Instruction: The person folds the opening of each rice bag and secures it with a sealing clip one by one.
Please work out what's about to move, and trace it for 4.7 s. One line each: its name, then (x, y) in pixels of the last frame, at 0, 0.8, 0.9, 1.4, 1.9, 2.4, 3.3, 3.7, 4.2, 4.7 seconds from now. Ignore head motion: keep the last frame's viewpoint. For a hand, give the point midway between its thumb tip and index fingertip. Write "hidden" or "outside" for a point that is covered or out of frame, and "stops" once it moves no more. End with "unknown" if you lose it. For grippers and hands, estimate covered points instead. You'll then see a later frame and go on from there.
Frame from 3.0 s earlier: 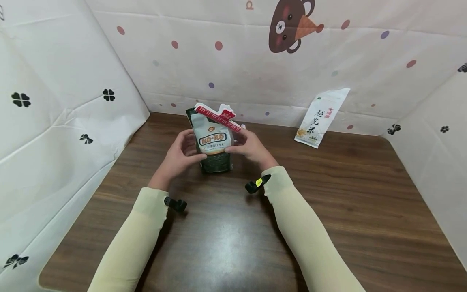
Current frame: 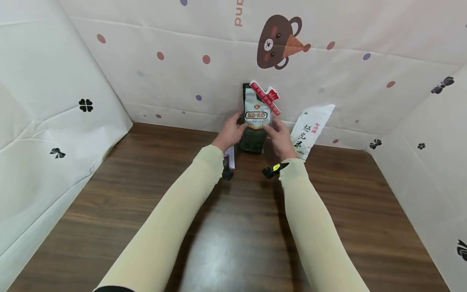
left hand: (247, 117) (247, 122) (247, 123) (250, 129) (261, 133) (275, 133) (283, 137) (284, 142) (287, 141) (291, 132)
right hand: (267, 118) (269, 123) (271, 123) (276, 125) (285, 127) (298, 124) (313, 123) (322, 120) (333, 116) (331, 113)

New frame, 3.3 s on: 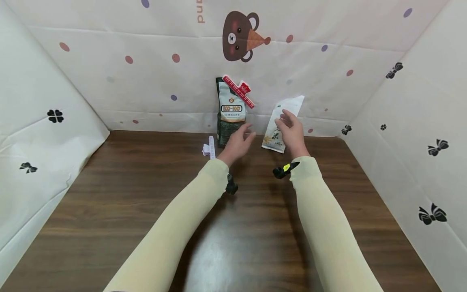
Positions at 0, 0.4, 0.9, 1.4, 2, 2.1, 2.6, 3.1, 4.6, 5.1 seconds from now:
white rice bag: (281, 124) (281, 124) (282, 123) (282, 122) (282, 124) (282, 124) (283, 129) (281, 133) (240, 145) (220, 151)
left hand: (256, 128) (258, 134) (260, 132) (264, 123) (269, 117) (271, 116) (277, 113) (277, 119) (235, 127) (216, 132)
right hand: (282, 113) (290, 110) (301, 106) (299, 104) (298, 105) (298, 107) (297, 113) (292, 118) (254, 122) (234, 125)

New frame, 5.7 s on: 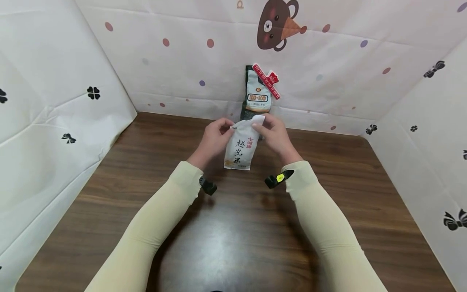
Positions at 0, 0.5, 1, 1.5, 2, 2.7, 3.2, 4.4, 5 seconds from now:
white rice bag: (242, 144) (242, 144) (243, 144) (242, 146) (242, 146) (243, 147) (255, 148) (259, 145) (260, 145)
left hand: (236, 127) (237, 122) (243, 126) (246, 126) (244, 128) (240, 134) (253, 134) (256, 132) (257, 132)
right hand: (254, 121) (254, 121) (254, 122) (247, 123) (246, 122) (250, 125) (264, 125) stops

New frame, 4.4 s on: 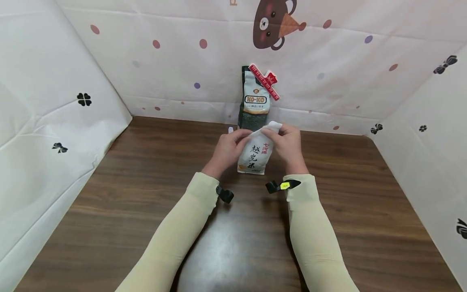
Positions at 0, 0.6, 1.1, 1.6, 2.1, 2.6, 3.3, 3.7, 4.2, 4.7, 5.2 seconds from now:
purple sealing clip: (231, 131) (231, 131) (231, 131) (231, 131) (231, 131) (232, 142) (232, 141) (232, 142) (232, 142) (230, 145) (227, 144)
left hand: (254, 136) (254, 137) (245, 130) (236, 130) (231, 129) (226, 129) (225, 133) stops

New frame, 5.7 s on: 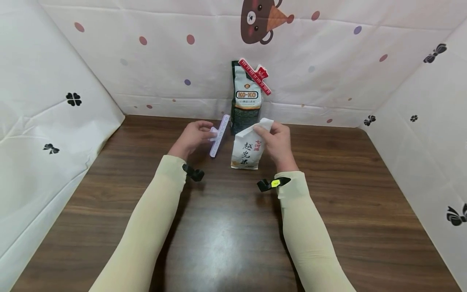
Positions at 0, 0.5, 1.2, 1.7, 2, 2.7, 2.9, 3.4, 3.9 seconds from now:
purple sealing clip: (219, 135) (219, 137) (220, 140) (221, 142) (221, 144) (222, 144) (222, 143) (223, 145) (226, 145)
left hand: (215, 130) (215, 134) (215, 137) (217, 139) (217, 140) (216, 140) (217, 140) (219, 141) (223, 140)

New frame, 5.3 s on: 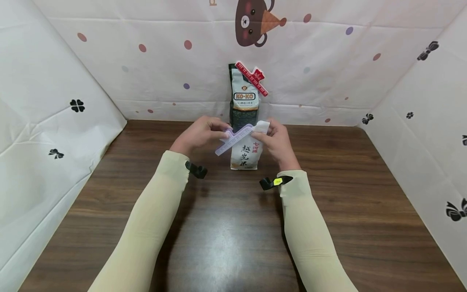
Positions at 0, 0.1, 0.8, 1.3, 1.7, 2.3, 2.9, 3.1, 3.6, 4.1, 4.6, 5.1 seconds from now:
white rice bag: (247, 147) (247, 147) (248, 147) (248, 147) (248, 147) (247, 147) (246, 146) (246, 146) (246, 144) (235, 138) (222, 129) (208, 116)
purple sealing clip: (233, 139) (234, 139) (239, 136) (240, 135) (240, 135) (239, 134) (238, 133) (238, 133) (237, 131) (226, 126) (212, 117) (198, 105)
left hand: (231, 134) (232, 134) (238, 131) (238, 130) (238, 130) (238, 146) (238, 145) (238, 147) (238, 146) (226, 141) (212, 131) (199, 118)
right hand: (257, 130) (256, 130) (255, 131) (254, 130) (254, 130) (253, 130) (252, 146) (252, 151) (250, 147) (241, 141) (229, 129) (214, 115)

